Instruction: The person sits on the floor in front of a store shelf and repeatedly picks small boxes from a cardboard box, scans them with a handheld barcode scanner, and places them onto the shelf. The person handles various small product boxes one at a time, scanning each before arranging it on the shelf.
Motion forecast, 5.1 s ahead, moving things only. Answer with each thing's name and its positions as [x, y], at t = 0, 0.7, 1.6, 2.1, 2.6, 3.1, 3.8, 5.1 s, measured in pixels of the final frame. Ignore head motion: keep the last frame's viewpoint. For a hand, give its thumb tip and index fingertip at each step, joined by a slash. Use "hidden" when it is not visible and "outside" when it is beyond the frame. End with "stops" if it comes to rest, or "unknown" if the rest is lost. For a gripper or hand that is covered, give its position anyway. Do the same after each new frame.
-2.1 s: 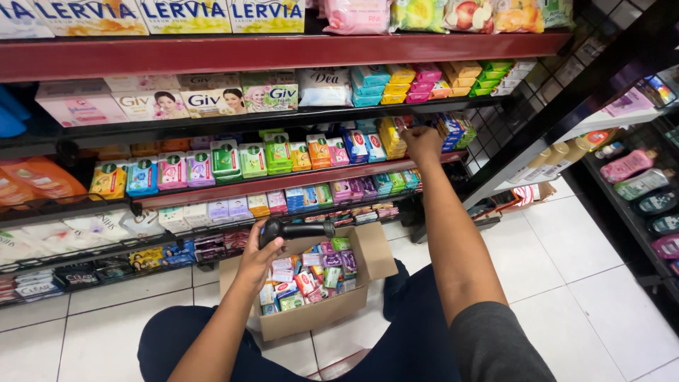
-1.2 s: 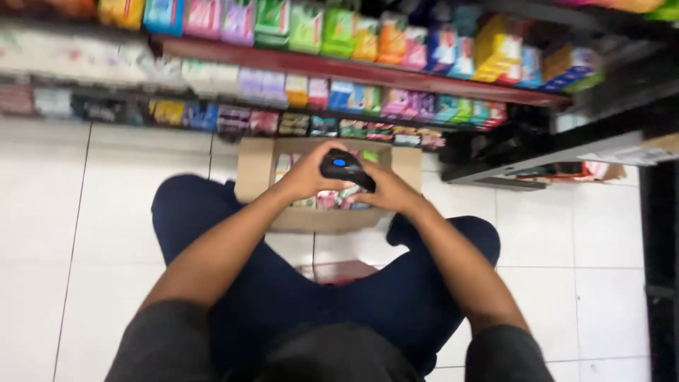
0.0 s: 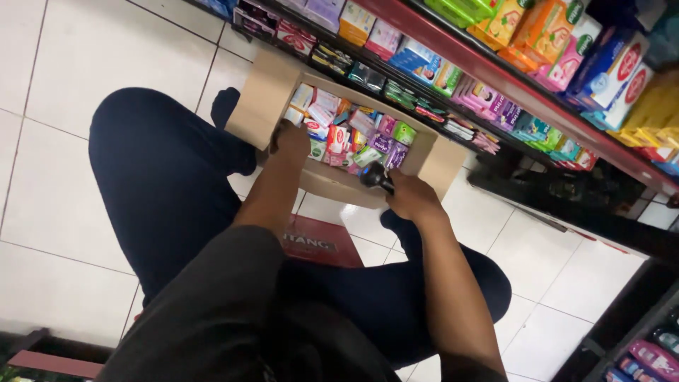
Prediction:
black handheld barcode scanner: [376, 176] [378, 178] [376, 171] [399, 143] [439, 178] [408, 164] [416, 165] [419, 165]
yellow and white soap box: hidden hidden hidden hidden [398, 113] [386, 101] stops
left hand: [305, 133]/[295, 125] [313, 122]/[313, 121] [324, 141]/[322, 139] [337, 139]/[342, 116] [390, 123]/[386, 115] [380, 72]/[400, 102] [380, 117]/[380, 95] [382, 121]/[380, 97]
right hand: [390, 198]/[391, 178] [390, 200]/[391, 178] [390, 194]/[391, 173] [397, 173]/[410, 158] [423, 193]/[434, 178] [406, 183]/[415, 167] [409, 181]/[419, 164] [409, 182]/[422, 165]

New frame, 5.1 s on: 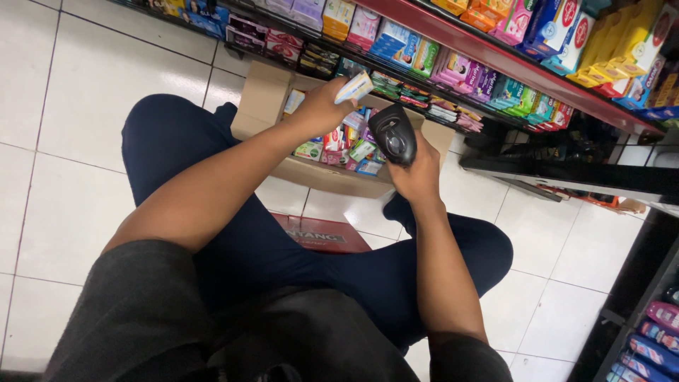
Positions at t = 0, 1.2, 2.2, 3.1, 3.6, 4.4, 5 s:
black handheld barcode scanner: [394, 135] [397, 121] [332, 88] [329, 88] [329, 87] [333, 90] [337, 94]
yellow and white soap box: [354, 88] [366, 98] [394, 55] hidden hidden hidden hidden
left hand: [355, 103]/[350, 83] [368, 90]/[375, 95] [337, 66]/[305, 49] [331, 63]/[297, 43] [333, 64]/[300, 44] [338, 66]/[304, 46] [342, 74]/[309, 52]
right hand: [387, 153]/[397, 134] [387, 132]/[414, 103] [394, 70]/[387, 73] [366, 25]/[378, 16] [363, 26]/[376, 21] [363, 42]/[354, 2] [362, 99]/[361, 89]

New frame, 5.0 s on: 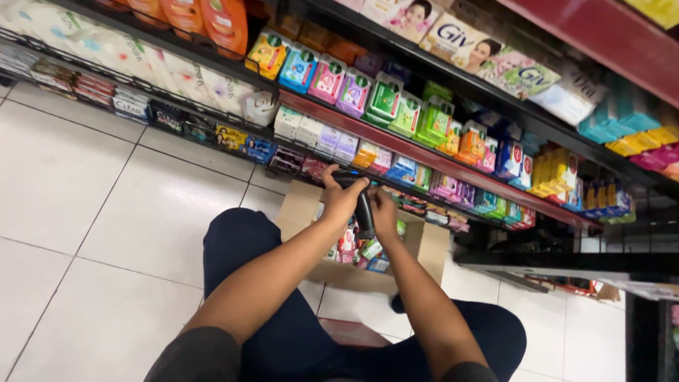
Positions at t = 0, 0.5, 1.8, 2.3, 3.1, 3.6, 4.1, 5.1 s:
black handheld barcode scanner: [359, 193] [392, 237] [403, 248] [404, 248] [417, 224] [407, 227] [403, 235] [403, 233]
bright green soap box: hidden hidden [389, 222] [390, 222] [372, 206] stops
left hand: [364, 180]/[338, 166] [393, 245]/[372, 215] [378, 239]/[383, 230] [394, 233]/[389, 220] [378, 187]/[383, 192] [379, 184]/[386, 195] stops
right hand: [370, 199]/[369, 192] [396, 270]/[393, 262] [415, 261]/[416, 252] [414, 263]/[413, 245] [422, 243]/[427, 224] [416, 245]/[416, 226] [413, 252]/[411, 230] [414, 253]/[412, 228]

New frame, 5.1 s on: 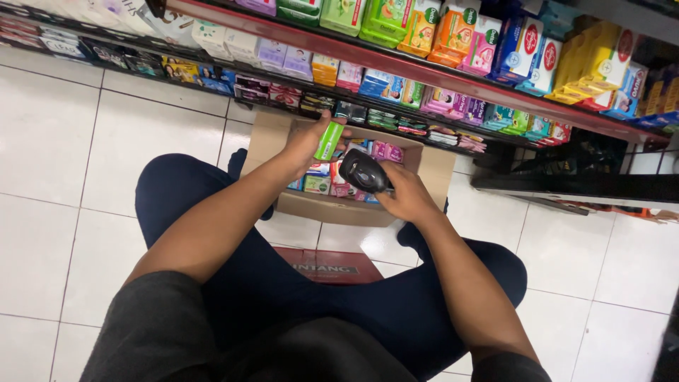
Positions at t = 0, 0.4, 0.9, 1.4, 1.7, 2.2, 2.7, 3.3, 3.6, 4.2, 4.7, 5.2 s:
black handheld barcode scanner: [364, 172] [363, 171] [374, 179] [362, 192] [355, 195] [357, 192] [358, 180] [357, 181] [356, 179] [362, 178] [354, 169] [354, 178]
bright green soap box: [329, 141] [328, 140] [352, 139] [363, 171] [364, 167] [371, 169] [381, 171] [381, 179] [383, 175] [413, 133] [408, 131] [408, 109]
left hand: [326, 110]/[345, 123] [328, 115]/[343, 122] [348, 148]/[350, 125] [361, 182]/[371, 161] [366, 180]/[373, 163] [371, 195]/[377, 154] [355, 212]/[370, 163] [356, 208]/[366, 170] [358, 205]/[359, 170] [352, 198]/[357, 163] [338, 178]/[350, 158] [348, 189]/[361, 174]
right hand: [378, 194]/[376, 164] [379, 193]/[376, 165] [375, 178]/[395, 150] [368, 188]/[382, 165] [363, 189]/[374, 163] [375, 188]/[381, 163] [377, 185]/[382, 177] [373, 194]/[383, 192] [376, 190]/[383, 185] [405, 152]/[404, 150] [405, 142]/[404, 141] [404, 120]/[400, 125]

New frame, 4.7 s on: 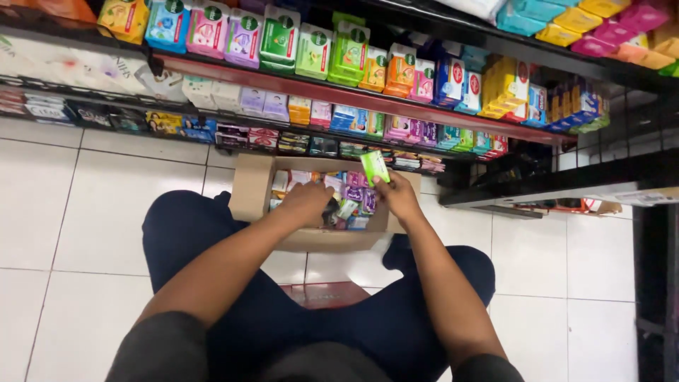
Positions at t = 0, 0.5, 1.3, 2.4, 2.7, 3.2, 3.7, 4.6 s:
black handheld barcode scanner: [330, 208] [331, 217] [325, 220] [339, 221] [342, 219] [340, 224] stops
bright green soap box: [375, 168] [372, 148] [385, 153] [413, 160] [441, 159] [474, 151] [462, 151] [465, 147]
left hand: [316, 218]/[325, 198] [327, 228]/[337, 212] [318, 224]/[329, 210] [330, 230]/[341, 207] [335, 231]/[344, 206] [330, 230]/[345, 207] [328, 235]/[337, 210] [326, 232]/[337, 211]
right hand: [374, 178]/[372, 177] [370, 158]/[367, 163] [382, 169]/[383, 163] [409, 172]/[412, 165] [434, 169]/[436, 168] [469, 158]/[469, 159] [461, 152]/[463, 160] [462, 158]/[462, 151]

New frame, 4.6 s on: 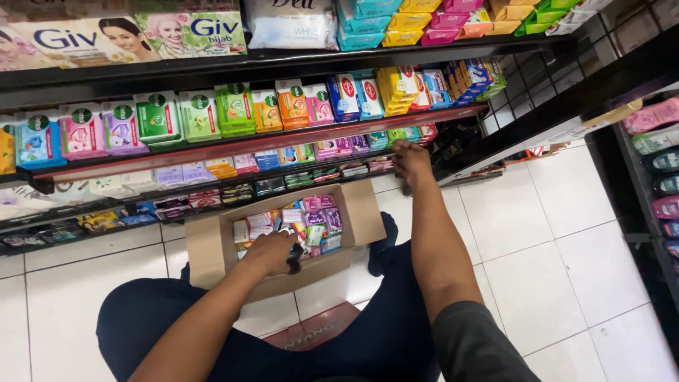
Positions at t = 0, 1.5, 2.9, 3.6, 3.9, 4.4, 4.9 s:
black handheld barcode scanner: [294, 257] [305, 239] [315, 201] [319, 195] [318, 179] [310, 208] [295, 217]
bright green soap box: [397, 136] [370, 134] stops
white and pale green soap box: [314, 235] [314, 235] [314, 235] [285, 207] [269, 191] [250, 195] [262, 202]
left hand: [287, 269]/[292, 244] [301, 253]/[300, 225] [297, 249]/[296, 242] [280, 249]/[280, 238] [280, 202]/[266, 194] [267, 206]/[241, 199] [275, 211]/[252, 196]
right hand: [398, 148]/[396, 141] [361, 168]/[365, 163] [329, 217]/[333, 204] [333, 212]/[337, 198] [327, 201]/[326, 187] [317, 226]/[313, 208] [305, 235]/[302, 212]

